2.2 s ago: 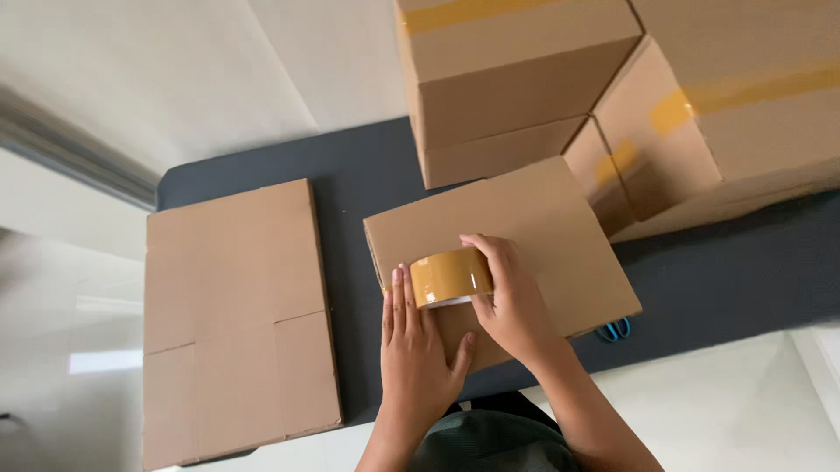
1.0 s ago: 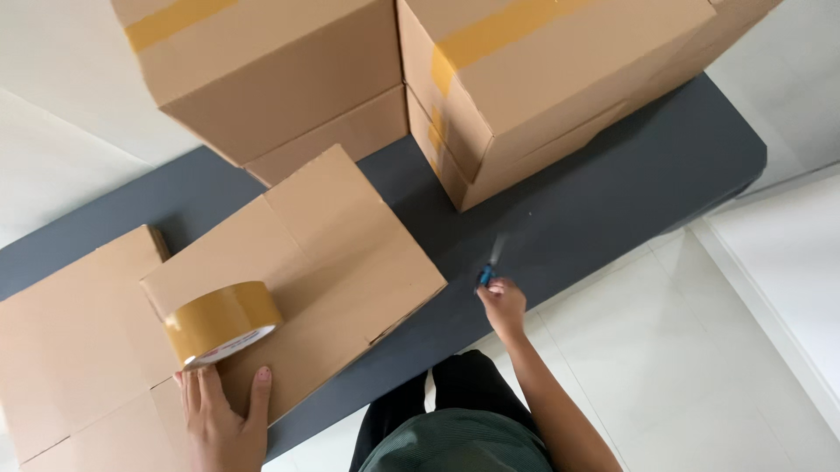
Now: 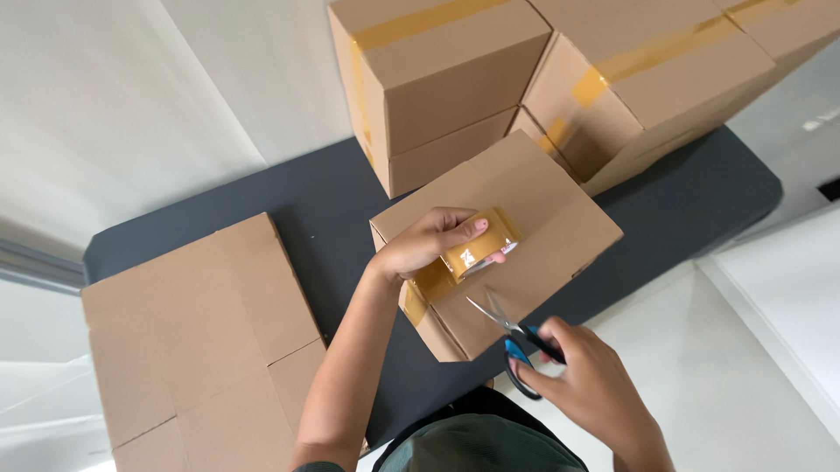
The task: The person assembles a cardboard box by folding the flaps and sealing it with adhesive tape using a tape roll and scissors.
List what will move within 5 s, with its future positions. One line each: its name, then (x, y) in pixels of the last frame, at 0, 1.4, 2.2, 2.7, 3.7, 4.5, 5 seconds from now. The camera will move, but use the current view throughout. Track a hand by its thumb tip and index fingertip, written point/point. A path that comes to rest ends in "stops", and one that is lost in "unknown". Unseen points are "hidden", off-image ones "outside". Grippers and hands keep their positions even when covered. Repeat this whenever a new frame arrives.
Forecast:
roll of tan packing tape: (479, 244) (480, 235) (483, 227) (384, 219) (431, 297) (579, 278) (594, 271)
blue-handled scissors: (514, 333) (491, 298) (494, 299) (532, 266) (624, 216) (610, 288) (616, 269)
left hand: (489, 223)/(499, 248) (469, 226)/(488, 243) (463, 214)/(490, 217) (414, 272)/(386, 211) (507, 291)/(494, 267) (639, 262)/(596, 269) (639, 291)/(628, 268)
right hand: (516, 367)/(544, 359) (499, 315)/(511, 321) (491, 321)/(508, 319) (519, 293)/(540, 285) (606, 227)/(629, 209) (623, 298)/(636, 296) (641, 279)/(637, 270)

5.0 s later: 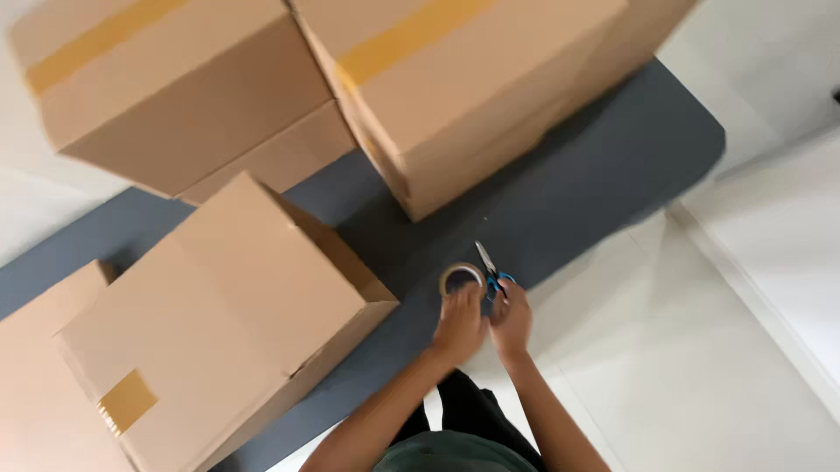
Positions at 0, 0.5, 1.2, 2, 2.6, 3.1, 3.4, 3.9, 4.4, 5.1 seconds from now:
small brown cardboard box: (217, 328) (217, 331) (166, 360) (194, 352) (214, 325) (217, 321) (216, 323) (231, 326) (243, 322) (241, 325)
roll of tan packing tape: (462, 282) (463, 286) (463, 286) (463, 286) (463, 286) (463, 286) (463, 286) (463, 286) (466, 284) (215, 329)
left hand: (487, 317)/(479, 288) outside outside (161, 431)/(158, 386) (121, 452)/(151, 429) (162, 386)/(102, 386) (204, 310)/(100, 258) (236, 342)/(219, 311) (231, 339)/(221, 311) (208, 351)/(184, 334)
right hand: (504, 294)/(501, 282) (341, 358)/(334, 313) outside (252, 311)/(255, 346) (311, 328)/(308, 310) (271, 313)/(271, 289) (285, 309)/(272, 294) (307, 310)/(303, 311) (469, 311)/(463, 294) (198, 313)/(202, 327)

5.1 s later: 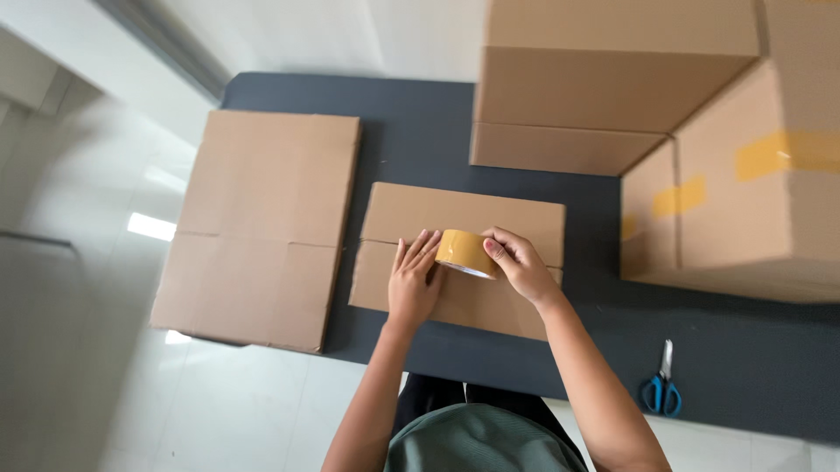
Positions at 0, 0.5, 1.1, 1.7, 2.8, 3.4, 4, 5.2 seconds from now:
roll of tan packing tape: (469, 254) (437, 247) (432, 251) stops
left hand: (447, 264)/(445, 240) (402, 251)/(410, 239) (406, 247)/(407, 236) (408, 242)/(410, 236) (405, 238)/(403, 227) (409, 237)/(410, 239) (409, 238)/(414, 244) (407, 244)/(409, 243)
right hand: (486, 240)/(476, 250) (438, 233)/(435, 246) (429, 236)/(432, 250) (429, 241)/(433, 253) (431, 237)/(432, 250) (425, 239)/(429, 254) (425, 243)/(431, 254) (421, 245)/(429, 257)

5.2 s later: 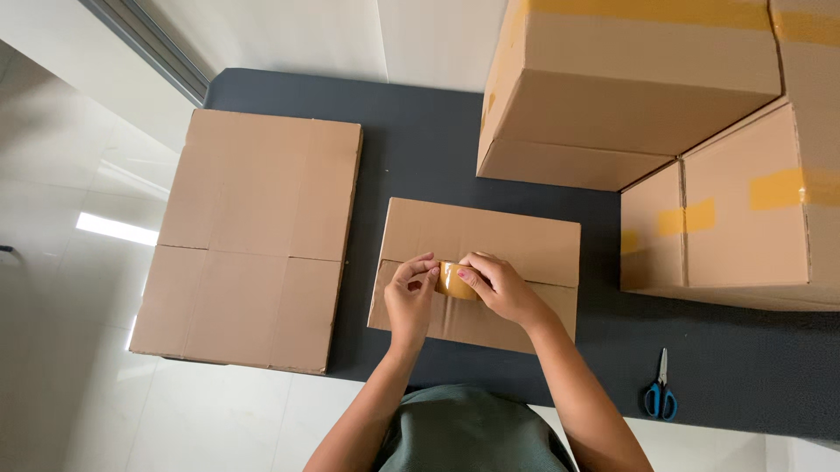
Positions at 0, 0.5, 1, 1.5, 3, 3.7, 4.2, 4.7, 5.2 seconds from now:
left hand: (437, 267)/(439, 266) (439, 270)/(446, 271) (437, 269)/(438, 266) (435, 261)/(436, 264) (419, 267)/(417, 246) (332, 248)/(331, 240) (325, 246)/(322, 237) (345, 250)/(342, 242) (324, 244)/(314, 229)
right hand: (457, 271)/(463, 282) (459, 272)/(466, 283) (461, 270)/(464, 284) (461, 272)/(464, 282) (446, 263)/(459, 270) (475, 279)/(475, 257) (498, 275)/(486, 259) stops

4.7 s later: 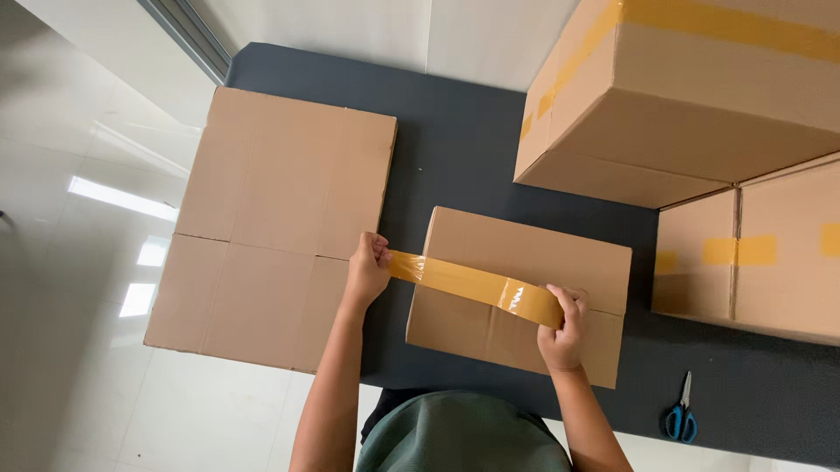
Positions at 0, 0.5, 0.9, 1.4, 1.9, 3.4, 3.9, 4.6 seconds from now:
small brown cardboard box: (518, 295) (518, 295) (518, 295) (518, 295) (518, 295) (518, 295) (524, 293) (684, 337)
roll of tan packing tape: (532, 303) (531, 307) (534, 307) (558, 296) (672, 327) (643, 322) (632, 319) (649, 320)
left hand: (386, 255)/(384, 247) (368, 250)/(358, 233) (438, 267)/(394, 238) (463, 331)/(492, 236) (463, 334)/(490, 236) (690, 363)/(658, 296) (509, 287)/(458, 258) (677, 379)/(620, 296)
right hand: (555, 302)/(548, 287) (556, 307)/(548, 290) (558, 310)/(551, 291) (578, 304)/(579, 278) (690, 334)/(701, 317) (651, 334)/(660, 310) (613, 316)/(594, 310) (672, 345)/(712, 311)

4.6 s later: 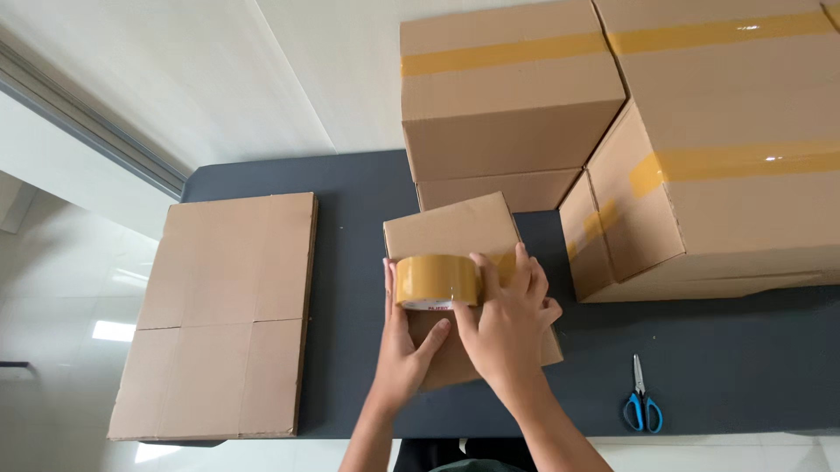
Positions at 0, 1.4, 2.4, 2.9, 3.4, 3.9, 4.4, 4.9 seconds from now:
roll of tan packing tape: (437, 282) (467, 273) (471, 279) (464, 278) (472, 260) (445, 259) (449, 244) (488, 319)
blue-handled scissors: (640, 399) (645, 388) (660, 390) (498, 393) (486, 328) (490, 330) (504, 324) (616, 383)
left hand: (446, 320)/(392, 264) (485, 328)/(434, 279) (439, 280)/(463, 247) (478, 271)/(490, 282) (467, 244)/(482, 246) (446, 254)/(464, 259) (446, 241)/(468, 242) (452, 295)/(529, 290)
right hand: (458, 297)/(477, 259) (639, 394)/(655, 389) (616, 424)/(620, 403) (458, 430)/(485, 433) (433, 344)/(471, 353) (440, 337)/(457, 341) (464, 342)/(477, 350) (590, 393)/(601, 397)

